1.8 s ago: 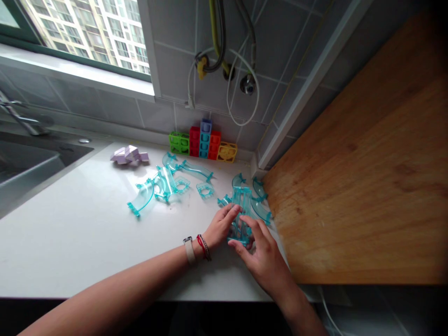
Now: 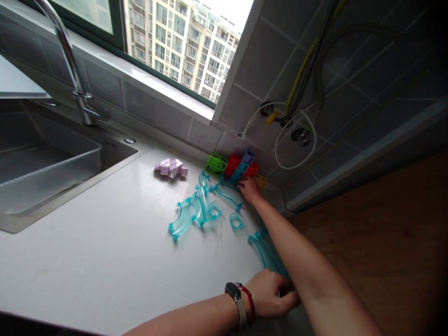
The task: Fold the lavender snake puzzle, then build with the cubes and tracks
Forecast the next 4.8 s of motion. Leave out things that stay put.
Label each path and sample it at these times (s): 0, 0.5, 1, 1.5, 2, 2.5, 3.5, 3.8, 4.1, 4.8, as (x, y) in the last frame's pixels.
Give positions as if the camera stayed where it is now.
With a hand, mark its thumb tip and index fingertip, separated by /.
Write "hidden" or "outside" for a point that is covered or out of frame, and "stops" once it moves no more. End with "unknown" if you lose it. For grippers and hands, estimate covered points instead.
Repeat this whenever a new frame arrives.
teal wavy track: (262, 253) (262, 253) (262, 253) (262, 253) (269, 253) (281, 250) (270, 256) (274, 255) (275, 253) (260, 247)
teal wavy track: (227, 197) (227, 197) (227, 197) (227, 197) (227, 197) (227, 197) (227, 197) (229, 198) (240, 182) (231, 240)
left hand: (299, 299)/(293, 309) (299, 299)/(291, 308) (298, 296)/(293, 306) (301, 298)/(293, 307) (301, 333)/(284, 326) (301, 328)/(277, 323) (232, 197)/(242, 189) (230, 203)/(236, 193) (248, 197)/(243, 186) (254, 224)/(248, 229)
right hand: (238, 186)/(236, 185) (239, 187)/(240, 187) (240, 186)/(242, 185) (278, 234)/(276, 243) (263, 247)/(263, 235) (281, 232)/(268, 224) (268, 242)/(259, 248) (271, 238)/(260, 251) (273, 238)/(260, 250) (259, 238)/(250, 233)

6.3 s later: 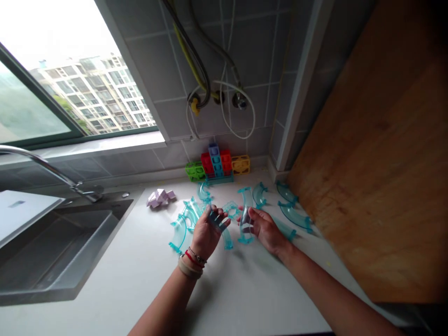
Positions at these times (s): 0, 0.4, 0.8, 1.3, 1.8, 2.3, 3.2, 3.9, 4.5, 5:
teal wavy track: (246, 216) (242, 221) (246, 222) (239, 239) (233, 239) (234, 234) (231, 229) (234, 227) (242, 217) (244, 213)
teal wavy track: (222, 227) (218, 229) (217, 229) (223, 237) (223, 235) (224, 233) (224, 229) (226, 227) (235, 219) (239, 216)
left hand: (213, 205)/(215, 210) (215, 205)/(217, 215) (214, 205)/(216, 215) (221, 210)/(227, 215) (217, 208)/(226, 210) (214, 205)/(222, 200) (210, 207)/(219, 204) (210, 203)/(225, 203) (231, 213)/(240, 219) (242, 224)/(246, 231)
right hand: (250, 208)/(240, 210) (245, 216)/(236, 214) (244, 227)/(240, 212) (241, 246)/(228, 237) (240, 242)/(227, 225) (231, 237)/(231, 227) (231, 243)/(229, 224) (236, 227)/(229, 223) (245, 221)/(238, 215) (248, 217)/(246, 209)

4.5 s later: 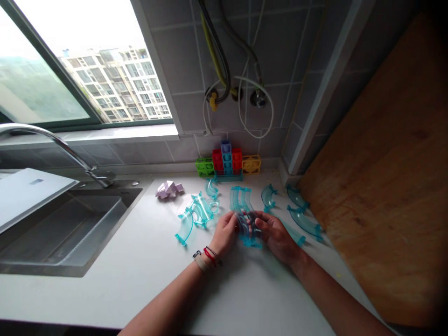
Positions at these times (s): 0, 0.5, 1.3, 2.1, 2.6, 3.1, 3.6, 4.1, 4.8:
teal wavy track: (251, 217) (253, 213) (229, 181) (232, 184) stops
teal wavy track: (242, 217) (247, 215) (228, 186) (231, 188) stops
teal curved track: (185, 228) (185, 228) (185, 228) (185, 228) (185, 228) (185, 228) (185, 228) (176, 235) (150, 256)
left hand: (239, 212)/(247, 218) (249, 223)/(253, 231) (250, 224)/(256, 226) (249, 223)/(255, 225) (246, 222)/(252, 224) (245, 229)/(252, 229) (194, 211)/(192, 202) (189, 217)/(186, 210) (147, 247)/(151, 248)
right hand: (254, 221)/(246, 214) (257, 217)/(255, 209) (234, 183)/(231, 177) unknown

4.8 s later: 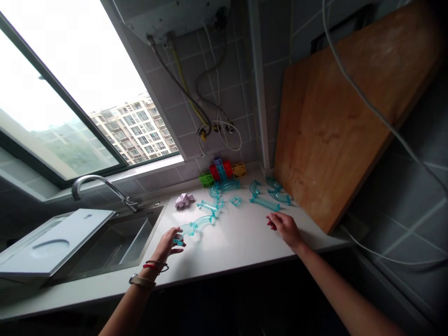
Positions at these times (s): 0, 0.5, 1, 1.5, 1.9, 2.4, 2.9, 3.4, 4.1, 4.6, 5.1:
teal curved track: (183, 234) (181, 242) (182, 250) (181, 237) (180, 235) (192, 226) (206, 221) (210, 219) (210, 219) (208, 217) (207, 213)
left hand: (181, 227)/(183, 232) (180, 234)/(184, 235) (181, 241)/(185, 241) (191, 246)/(188, 235) (190, 240)/(189, 241) (201, 230)/(199, 229) (213, 223)/(208, 219) (214, 219)/(212, 216) (215, 219)/(213, 215) (214, 217)/(212, 213) (212, 214)/(209, 210)

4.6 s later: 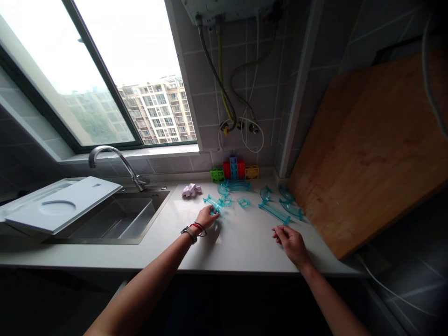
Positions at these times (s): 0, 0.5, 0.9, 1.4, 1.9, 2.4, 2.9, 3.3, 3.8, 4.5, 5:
teal curved track: (214, 212) (213, 208) (214, 208) (213, 208) (202, 213) (200, 217) (194, 216) (203, 211) (226, 201) (227, 202) (230, 199)
teal arched track: (211, 221) (211, 221) (211, 221) (211, 221) (202, 214) (189, 220) (178, 219) (185, 215) (224, 193) (242, 193) (233, 188)
left hand: (219, 214)/(217, 209) (218, 210)/(215, 206) (219, 208)/(216, 205) (220, 208)/(215, 210) (209, 220)/(202, 217) (200, 225)/(197, 223) (201, 223)/(199, 218) (218, 221)/(213, 220) (239, 207)/(234, 204) (224, 195)/(231, 203) (233, 200)/(233, 200)
right hand: (276, 227)/(272, 231) (275, 227)/(272, 231) (275, 227)/(272, 232) (275, 228)/(272, 232) (275, 228)/(272, 232) (275, 229)/(273, 232) (274, 229)/(273, 232) (272, 230)/(271, 233) (255, 196)/(244, 208) (255, 192)/(245, 195) (242, 202)/(241, 198)

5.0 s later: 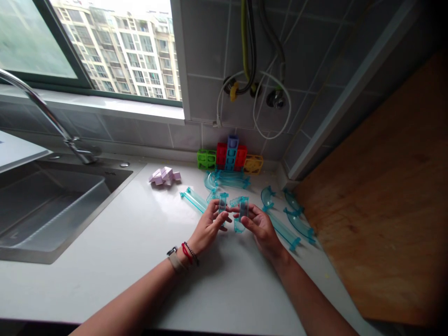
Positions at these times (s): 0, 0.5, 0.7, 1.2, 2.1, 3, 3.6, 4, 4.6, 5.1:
teal curved track: (223, 206) (228, 211) (228, 211) (229, 211) (231, 213) (238, 211) (237, 209) (219, 191) (219, 191) (226, 206)
teal arched track: (242, 211) (240, 212) (240, 212) (239, 212) (239, 214) (245, 210) (245, 208) (226, 192) (226, 192) (233, 205)
left hand: (228, 211)/(226, 208) (233, 217)/(229, 207) (234, 217)/(230, 207) (234, 218)/(230, 208) (235, 220)/(234, 211) (242, 237)/(237, 210) (241, 234)/(233, 205) (210, 198)/(225, 202) (201, 193)/(221, 197) (235, 224)/(239, 204)
right hand: (242, 217)/(239, 207) (241, 219)/(237, 208) (241, 219)/(237, 208) (240, 221)/(237, 208) (238, 222)/(237, 208) (248, 211)/(243, 204) (252, 214)/(244, 203) (239, 222)/(236, 210) (238, 220)/(233, 216) (245, 214)/(241, 229)

